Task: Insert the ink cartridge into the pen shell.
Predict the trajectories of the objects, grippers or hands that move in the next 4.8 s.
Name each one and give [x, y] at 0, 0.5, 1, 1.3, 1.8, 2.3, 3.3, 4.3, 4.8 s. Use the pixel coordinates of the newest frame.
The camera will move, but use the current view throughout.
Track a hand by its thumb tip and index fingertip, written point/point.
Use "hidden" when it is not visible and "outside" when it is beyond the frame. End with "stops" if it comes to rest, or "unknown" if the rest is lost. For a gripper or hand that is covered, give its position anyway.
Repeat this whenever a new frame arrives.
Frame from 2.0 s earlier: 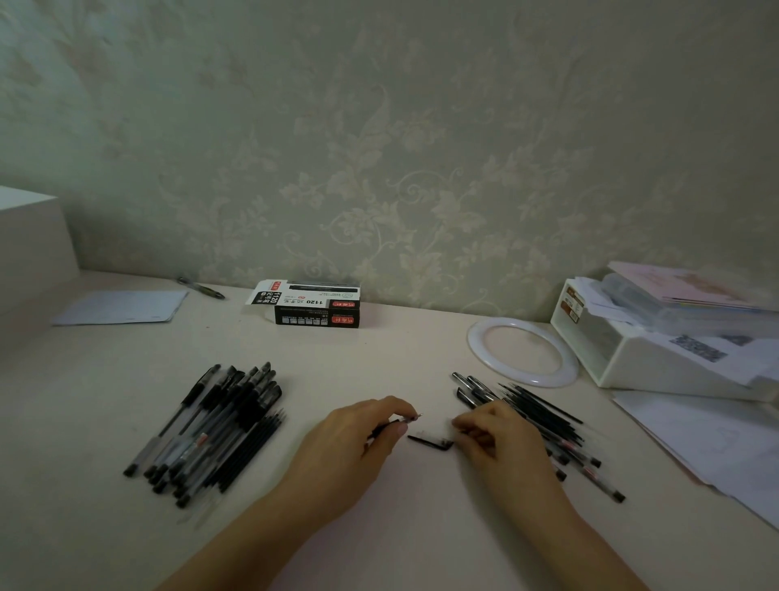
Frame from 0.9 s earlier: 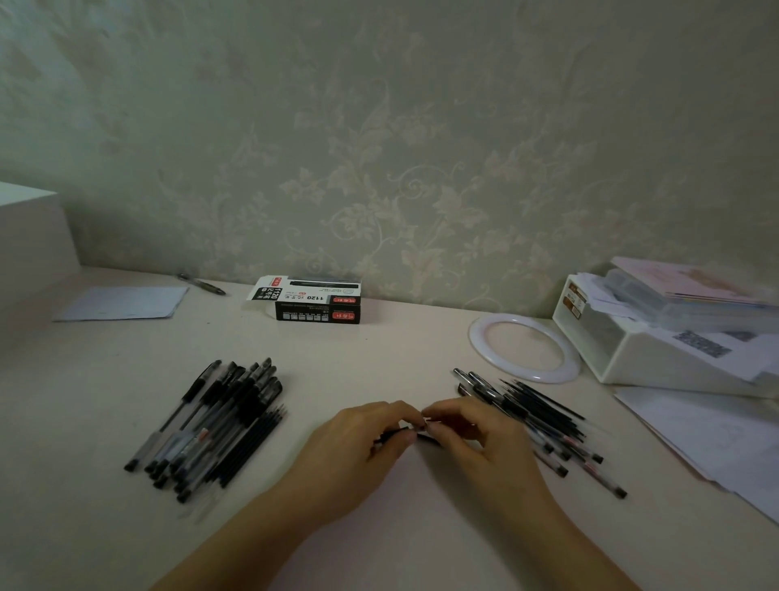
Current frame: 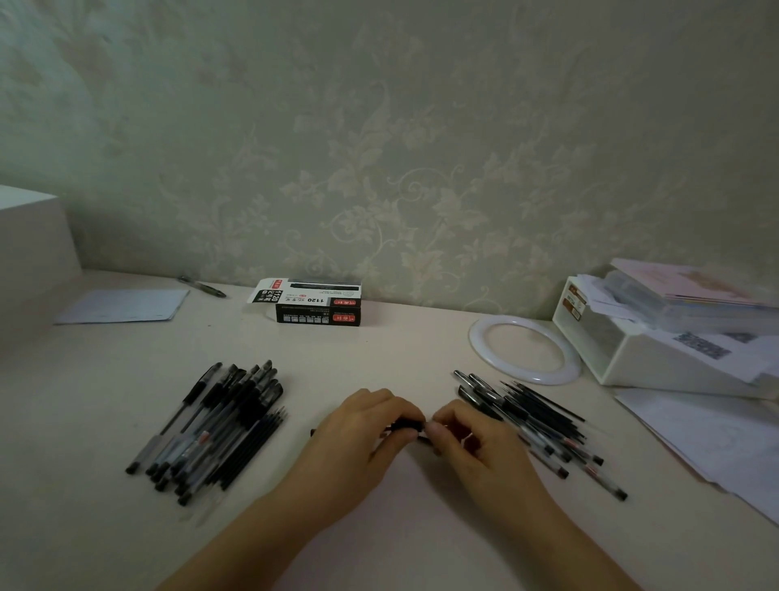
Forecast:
clear pen barrel with black grip: [389, 428] [391, 431] [387, 428] [369, 420] [372, 428] [380, 436] [301, 370] hidden hidden
clear pen cap with black clip: [425, 441] [425, 441] [425, 441] [425, 441] [423, 428] [418, 438] [333, 355] hidden hidden
clear pen barrel with black grip: [523, 441] [523, 441] [523, 441] [523, 441] [523, 441] [523, 441] [523, 441] [501, 413] [493, 431]
clear pen cap with black clip: [466, 394] [466, 394] [466, 394] [466, 394] [466, 394] [466, 394] [466, 394] [470, 396] [457, 408]
left hand: [417, 428]/[427, 423] [421, 432]/[431, 428] [421, 431]/[428, 430] [396, 414]/[405, 407] [398, 427]/[410, 423] [408, 436]/[412, 436] [312, 366]/[311, 363] [393, 417]/[401, 415] [398, 439]/[405, 446]
right hand: [423, 425]/[429, 446] [427, 426]/[431, 451] [428, 421]/[429, 448] [426, 438]/[441, 422] [438, 430]/[432, 427] [427, 441]/[423, 435] [436, 419]/[434, 405] [490, 418]/[493, 408] [475, 424]/[485, 431]

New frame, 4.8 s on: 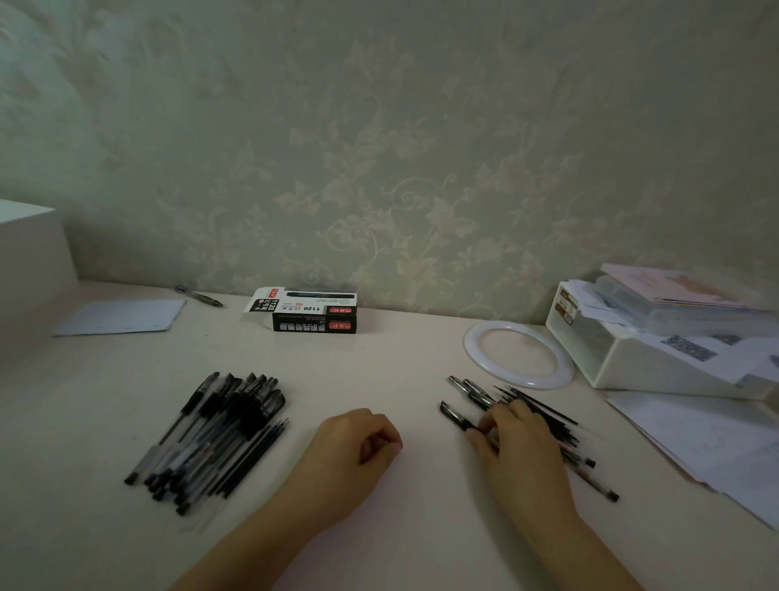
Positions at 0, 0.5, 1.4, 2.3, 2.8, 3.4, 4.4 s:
clear pen barrel with black grip: [484, 435] [448, 423] [380, 454] [381, 456] [381, 434] [386, 442] [383, 443]
clear pen cap with black clip: [452, 413] [488, 383] [412, 444] [416, 445] [439, 415] [428, 431] [428, 431]
small silver pen tip: hidden hidden hidden hidden [400, 421] [415, 436] [415, 438]
left hand: [394, 445]/[401, 452] [389, 419]/[390, 426] [413, 449]/[414, 446] [415, 448]/[416, 440] [401, 428]/[391, 432] [411, 444]/[412, 439] [411, 439]/[416, 439]
right hand: [469, 429]/[479, 435] [460, 403]/[455, 412] [417, 440]/[414, 443] [415, 440]/[421, 447] [446, 419]/[443, 418] [421, 434]/[419, 440] [419, 433]/[418, 440]

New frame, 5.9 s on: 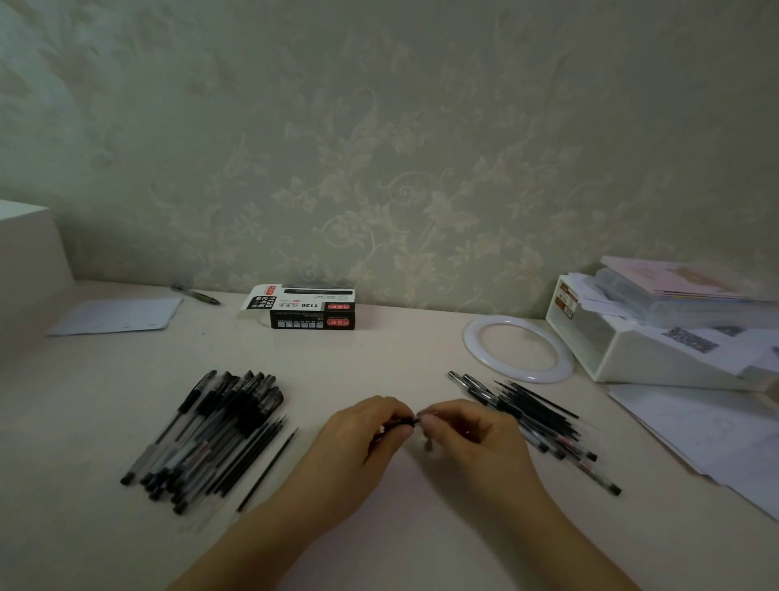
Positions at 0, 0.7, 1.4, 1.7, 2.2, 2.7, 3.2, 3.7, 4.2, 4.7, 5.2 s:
clear pen barrel with black grip: [385, 428] [383, 427] [383, 431] [377, 424] [306, 421] [385, 399] [379, 416] [387, 431] [382, 426] [381, 433] [384, 441]
small silver pen tip: [428, 446] [428, 446] [428, 446] [428, 446] [428, 446] [428, 446] [428, 446] [428, 446] [428, 441] [442, 414] [422, 429]
thin black ink cartridge: [416, 419] [511, 382] [527, 397] hidden hidden hidden hidden hidden hidden hidden hidden
thin black ink cartridge: [267, 470] [267, 470] [267, 470] [267, 470] [339, 431] [403, 397] [466, 395] [467, 393] [414, 404] [415, 418] hidden
left hand: [409, 428]/[417, 428] [403, 422]/[422, 406] [404, 425]/[421, 417] [400, 416]/[410, 404] [309, 419]/[298, 418] [407, 400]/[402, 399] [401, 408]/[410, 405] [415, 423]/[424, 418] [408, 416]/[418, 394] [408, 425]/[418, 419] [414, 436]/[412, 430]
right hand: [420, 421]/[415, 421] [509, 374]/[484, 377] [544, 409]/[529, 397] [538, 405]/[526, 393] [464, 412]/[453, 399] [381, 471]/[371, 459] [453, 398]/[442, 408] [450, 398]/[440, 402] [413, 445]/[423, 437] [442, 408]/[440, 411] [421, 436]/[418, 425]

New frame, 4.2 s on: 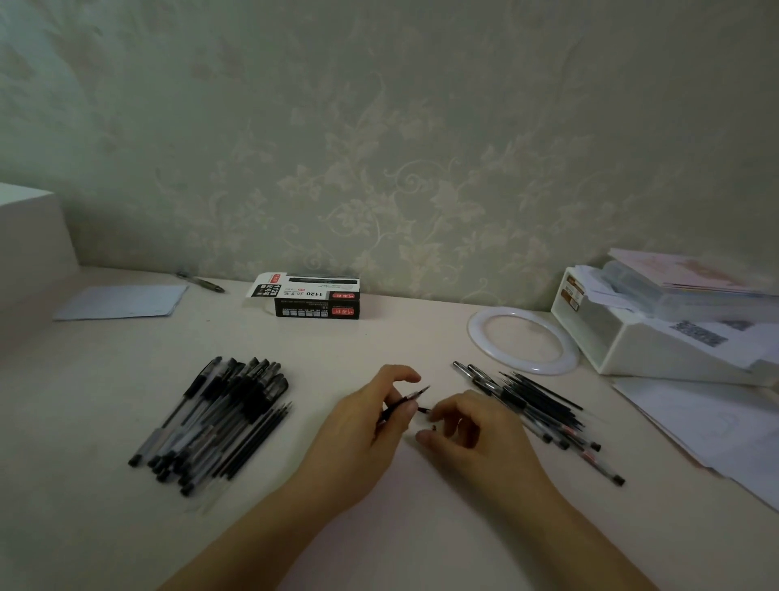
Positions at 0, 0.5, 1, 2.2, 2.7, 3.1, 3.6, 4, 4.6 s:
clear pen barrel with black grip: [387, 413] [386, 420] [388, 428] [389, 425] [365, 418] [374, 427] [378, 432] [380, 403] [229, 375]
clear pen cap with black clip: [424, 411] [424, 411] hidden hidden [432, 419] [412, 433] [414, 440] [409, 400] [243, 363]
small silver pen tip: [432, 429] [447, 403] [426, 417] [428, 422] [402, 417] hidden hidden hidden hidden
left hand: [413, 404]/[423, 382] [413, 413]/[423, 407] [419, 424]/[416, 418] [423, 426]/[422, 423] [389, 415]/[393, 412] [406, 430]/[396, 421] [412, 433]/[396, 434] [393, 400]/[392, 394] [227, 367]/[223, 378]
right hand: [417, 433]/[428, 426] [447, 397]/[445, 400] [426, 424]/[423, 414] [430, 405]/[441, 445] [431, 424]/[437, 421] [419, 435]/[412, 427] [425, 436]/[414, 430] [424, 421]/[422, 393] [432, 420]/[426, 409]

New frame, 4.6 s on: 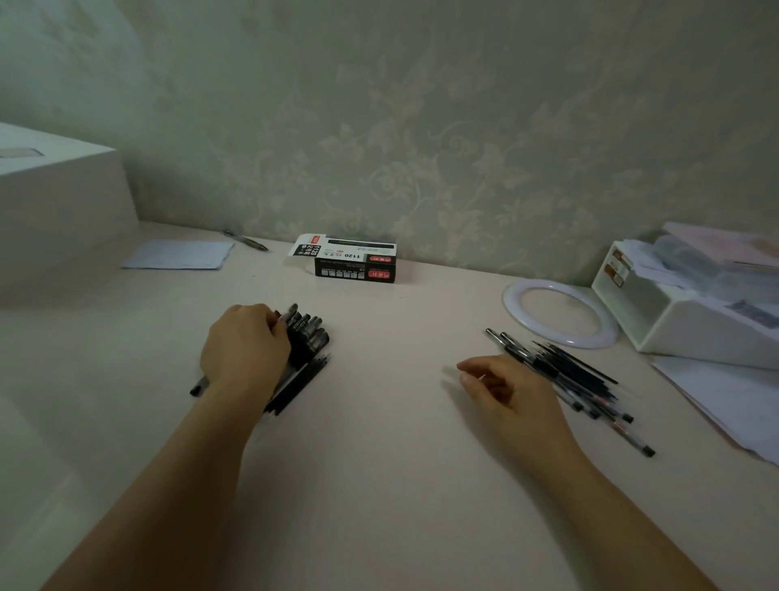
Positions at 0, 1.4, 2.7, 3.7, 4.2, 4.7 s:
clear pen barrel with black grip: hidden [451, 372] [419, 382] stops
clear pen cap with black clip: hidden [487, 347] [450, 374] hidden hidden hidden
left hand: [273, 317]/[269, 327] [457, 380]/[451, 371] [455, 380]/[442, 378] [447, 376]/[447, 376] [456, 379]/[452, 377] [448, 378]/[455, 379]
right hand: [464, 379]/[459, 368] [461, 369]/[456, 366] [455, 371]/[452, 381] [461, 369]/[460, 385] [457, 368]/[457, 381] [459, 371]/[460, 374]

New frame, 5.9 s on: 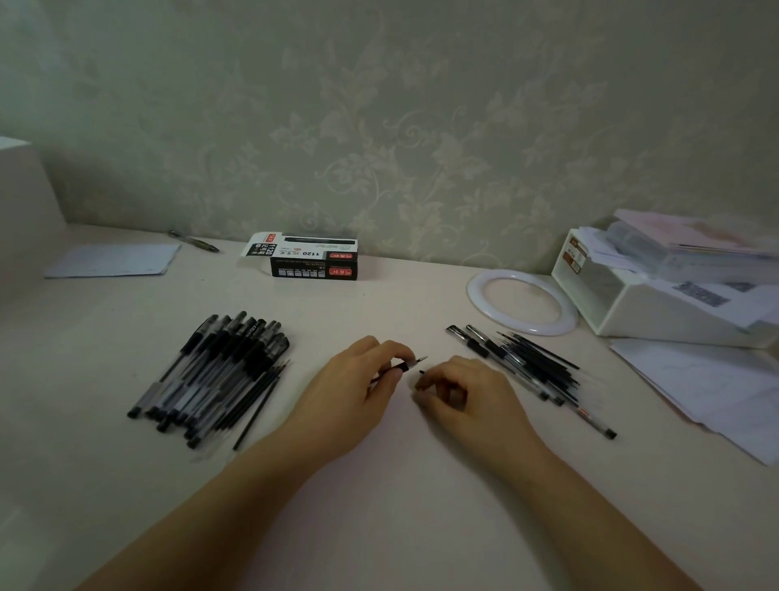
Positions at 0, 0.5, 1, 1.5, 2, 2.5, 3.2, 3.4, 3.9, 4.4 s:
clear pen barrel with black grip: [382, 375] [395, 377] [395, 371] [392, 372] [384, 365] [286, 367] [299, 363] [317, 331] [378, 384] [337, 350]
thin black ink cartridge: [419, 361] [436, 356] [473, 339] [534, 351] [529, 349] hidden hidden hidden hidden hidden
thin black ink cartridge: hidden hidden hidden hidden hidden hidden hidden hidden [414, 397] [484, 344]
left hand: [398, 368]/[417, 359] [414, 370]/[437, 343] [411, 368]/[438, 346] [407, 372]/[428, 358] [400, 362]/[412, 339] [293, 372]/[272, 365] [295, 366]/[284, 378] [329, 323]/[321, 344] [401, 337]/[407, 352] [358, 338]/[362, 352]
right hand: [418, 394]/[418, 393] [443, 347]/[434, 349] [471, 334]/[459, 337] [545, 354]/[532, 352] [522, 346]/[515, 343] [462, 358]/[454, 351] [461, 359]/[453, 353] [461, 349]/[450, 342] [406, 382]/[406, 387] [477, 340]/[469, 343]

